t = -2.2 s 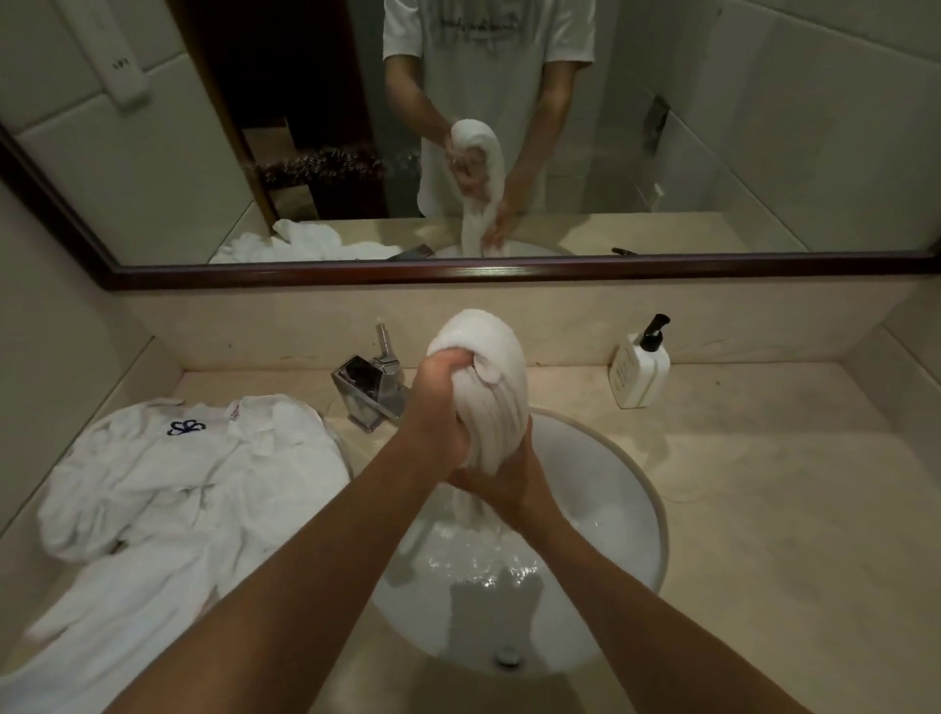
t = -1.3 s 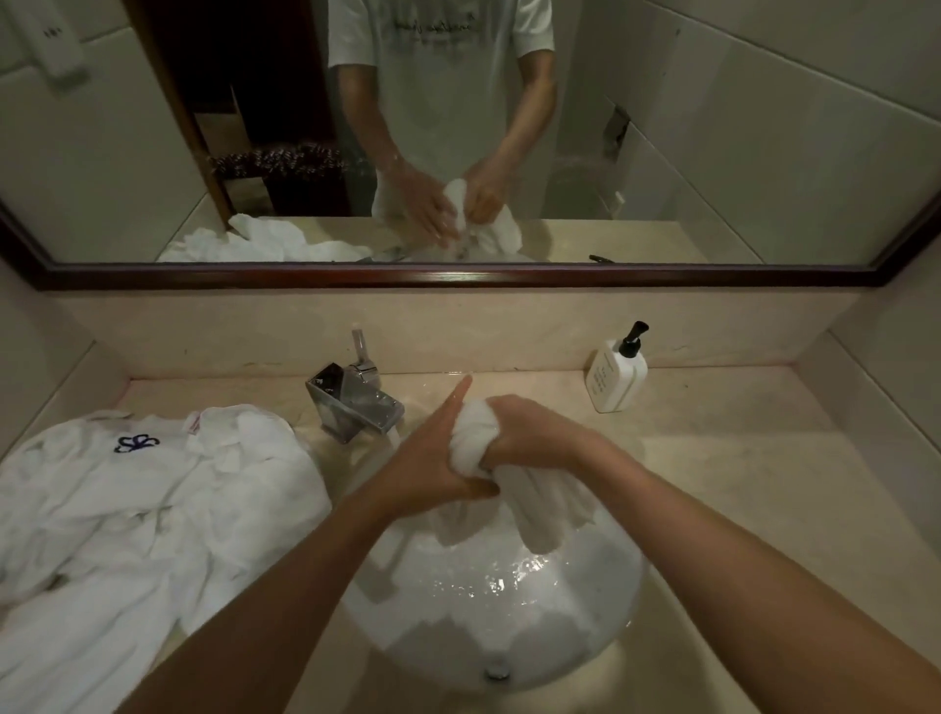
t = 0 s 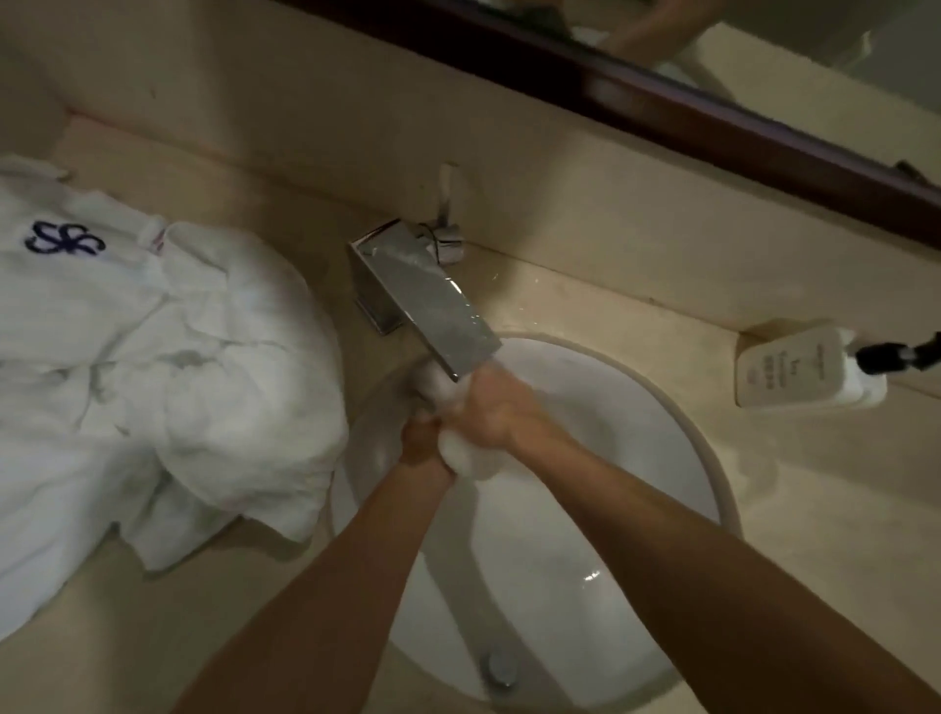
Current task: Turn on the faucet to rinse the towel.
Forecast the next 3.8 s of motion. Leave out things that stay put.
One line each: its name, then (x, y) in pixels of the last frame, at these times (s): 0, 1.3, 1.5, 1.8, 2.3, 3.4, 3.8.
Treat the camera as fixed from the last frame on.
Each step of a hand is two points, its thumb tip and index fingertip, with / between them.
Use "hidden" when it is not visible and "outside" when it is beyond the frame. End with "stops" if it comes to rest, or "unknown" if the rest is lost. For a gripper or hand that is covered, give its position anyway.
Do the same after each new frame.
white towel with red flower emblem: (456, 427) (457, 419) (447, 418) (459, 429) (482, 449) (555, 449) (591, 485)
right hand: (426, 405)/(465, 378) (429, 428)/(462, 400) (434, 418)/(456, 398) unknown

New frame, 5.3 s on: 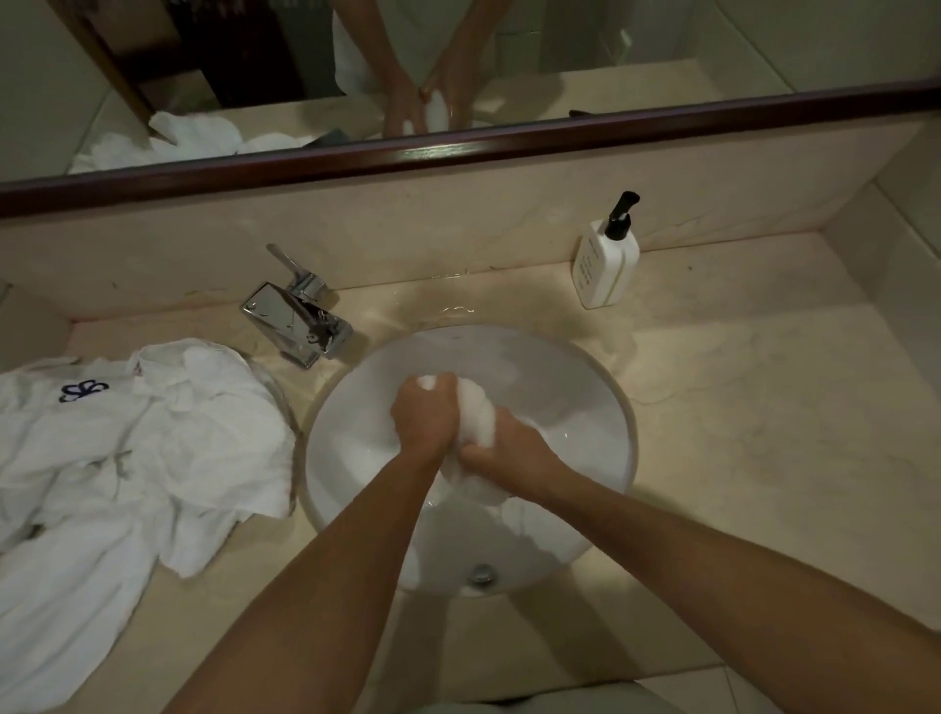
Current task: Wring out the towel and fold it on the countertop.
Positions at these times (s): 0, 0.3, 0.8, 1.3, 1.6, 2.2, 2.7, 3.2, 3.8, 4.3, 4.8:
white towel with red flower emblem: (472, 424) (485, 409) (476, 384) (464, 410) (464, 404) (471, 389) (436, 373) (446, 407) (446, 394) (428, 408) (453, 408)
left hand: (442, 372)/(440, 385) (469, 385)/(430, 347) (422, 337)/(438, 353) (453, 411)/(466, 396) (427, 363)/(450, 386) (450, 356)/(442, 332) (387, 371)/(406, 365) (400, 393)/(420, 396) (392, 350)/(413, 352) (397, 414)/(409, 400) (403, 358)/(414, 368)
right hand: (456, 450)/(469, 422) (514, 387)/(496, 398) (517, 340)/(521, 363) (487, 350)/(500, 355) (484, 363)/(507, 377) (485, 376)/(462, 380) (470, 320)/(469, 343) (477, 357)/(481, 383) (484, 349)/(473, 369) (456, 346)/(463, 374) (483, 351)/(489, 377)

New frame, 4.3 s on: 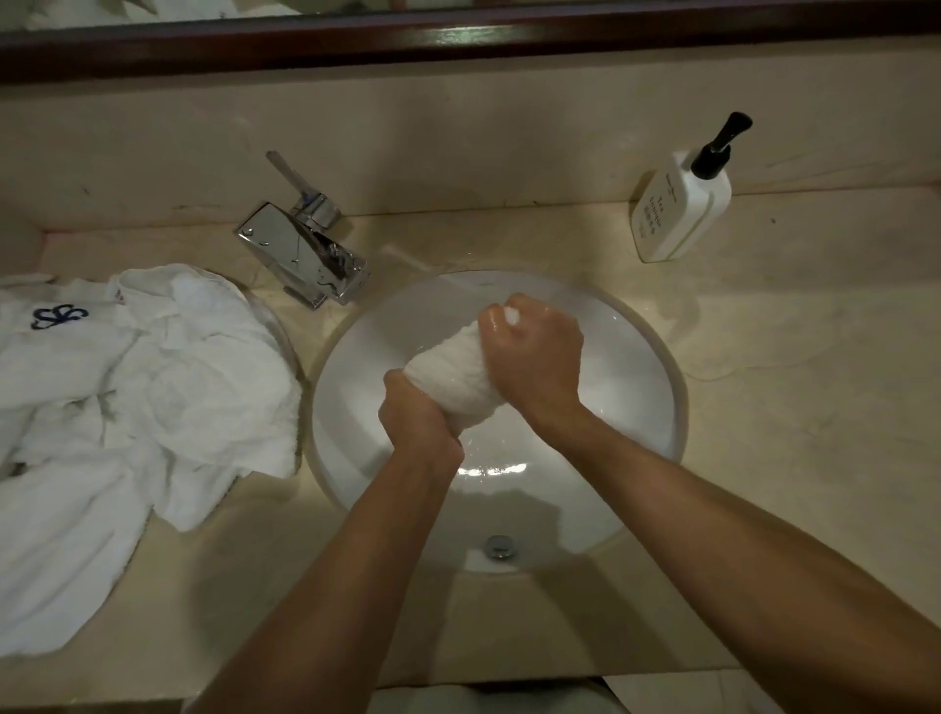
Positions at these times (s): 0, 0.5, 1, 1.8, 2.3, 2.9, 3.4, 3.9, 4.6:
white towel with red flower emblem: (456, 372) (487, 377) (477, 402) (438, 403) (622, 438) outside outside outside outside
left hand: (418, 375)/(433, 359) (435, 315)/(442, 324) (422, 344)/(437, 346) (413, 397)/(426, 379) (596, 465)/(589, 361) outside outside outside outside
right hand: (497, 303)/(501, 336) (527, 310)/(532, 342) (528, 352)/(505, 384) (491, 335)/(502, 374) (697, 402)/(698, 377) outside outside outside outside

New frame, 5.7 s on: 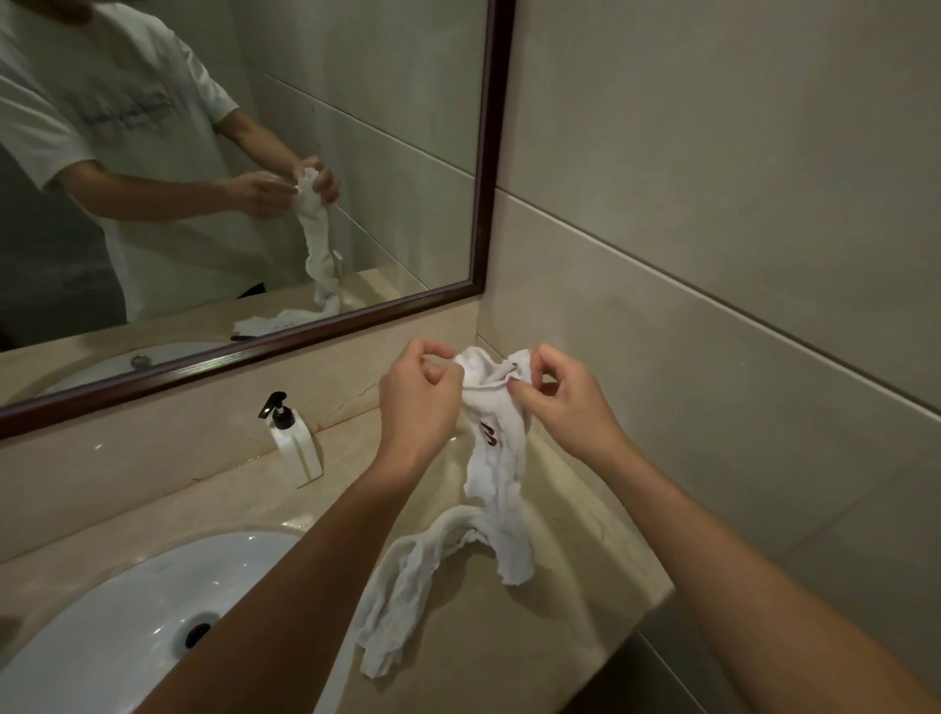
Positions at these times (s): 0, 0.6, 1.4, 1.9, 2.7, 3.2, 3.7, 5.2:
white towel with red flower emblem: (493, 493) (508, 486) (471, 481) (482, 484) (502, 443) (487, 440) (464, 427) (461, 567)
left hand: (447, 372)/(456, 355) (498, 390)/(506, 365) (502, 381)/(486, 393) (461, 474)/(461, 455) (426, 396)/(432, 405) (418, 382)/(413, 388) (381, 357)/(385, 349) (370, 596)/(371, 583)
right hand: (513, 380)/(540, 389) (542, 361)/(517, 335) (536, 367)/(543, 379) (554, 350)/(568, 369) (596, 369)/(576, 375) (568, 371)/(573, 382) (548, 351)/(557, 348) (558, 585)/(555, 568)

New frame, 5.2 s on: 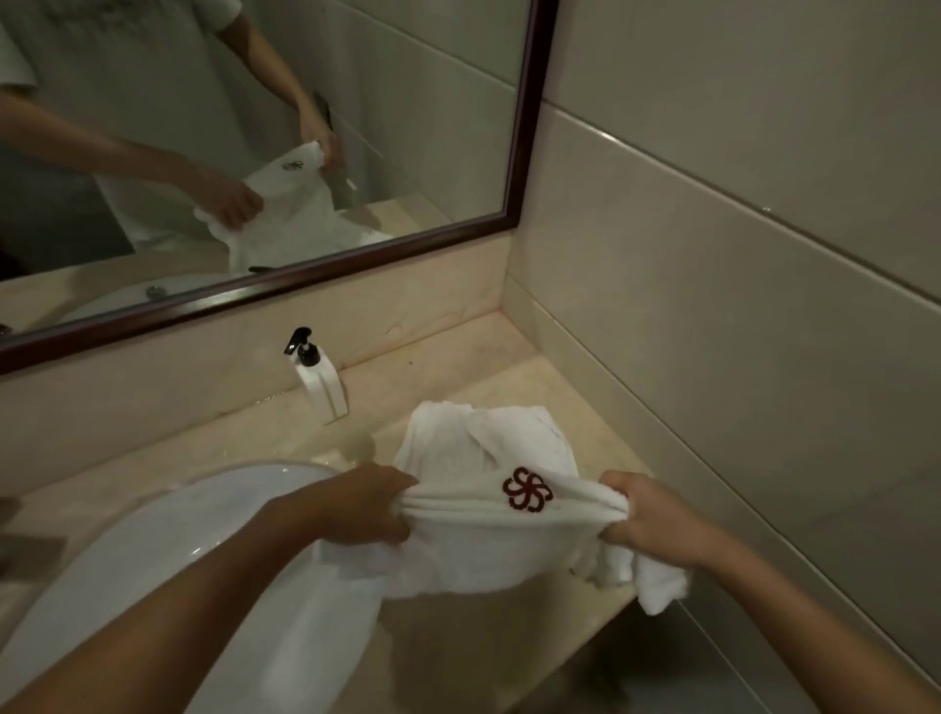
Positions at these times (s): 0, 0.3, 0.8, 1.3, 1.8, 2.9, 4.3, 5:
white towel with red flower emblem: (497, 512) (494, 513) (484, 491) (471, 495) (467, 498) (468, 500) (453, 489) (461, 490)
left hand: (407, 536)/(407, 523) (424, 512)/(414, 483) (423, 420)/(424, 414) (419, 409)/(423, 391) (408, 406)/(417, 404) (400, 426)/(429, 415) (395, 387)/(396, 383) (373, 390)/(388, 391)
right hand: (595, 533)/(593, 517) (578, 532)/(591, 503) (561, 460)/(585, 466) (459, 396)/(457, 393) (437, 408)/(441, 407) (437, 421)/(438, 422) (405, 410)/(407, 415) (445, 428)/(459, 407)

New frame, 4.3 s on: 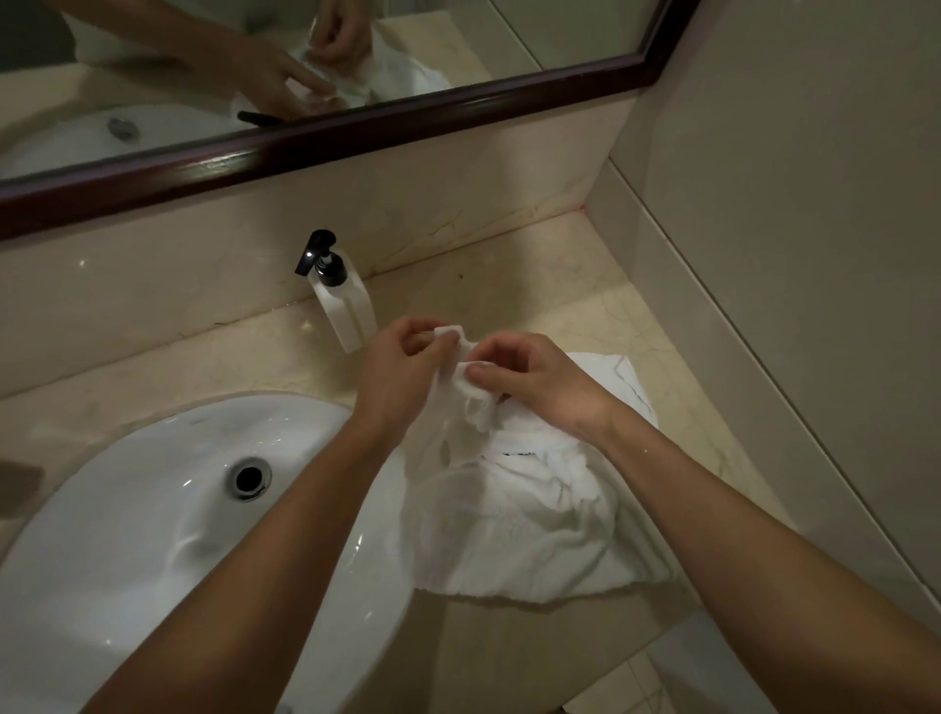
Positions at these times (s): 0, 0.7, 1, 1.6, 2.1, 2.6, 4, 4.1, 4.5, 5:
white towel with red flower emblem: (522, 486) (529, 481) (545, 484) (562, 485) (557, 480) (558, 479) (612, 458) (616, 459) (667, 504) (705, 559)
left hand: (452, 331)/(453, 325) (421, 332)/(441, 334) (534, 348)/(521, 345) (570, 404)/(546, 405) (576, 385)/(546, 372) (546, 364)/(539, 354) (224, 269)/(232, 264) (212, 232)/(213, 238) (130, 141)/(193, 205) (224, 156)/(255, 242)
right hand: (466, 371)/(467, 376) (514, 395)/(531, 362) (610, 410)/(610, 435) (626, 396)/(631, 393) (615, 366)/(624, 363) (631, 371)/(645, 362) outside outside outside outside

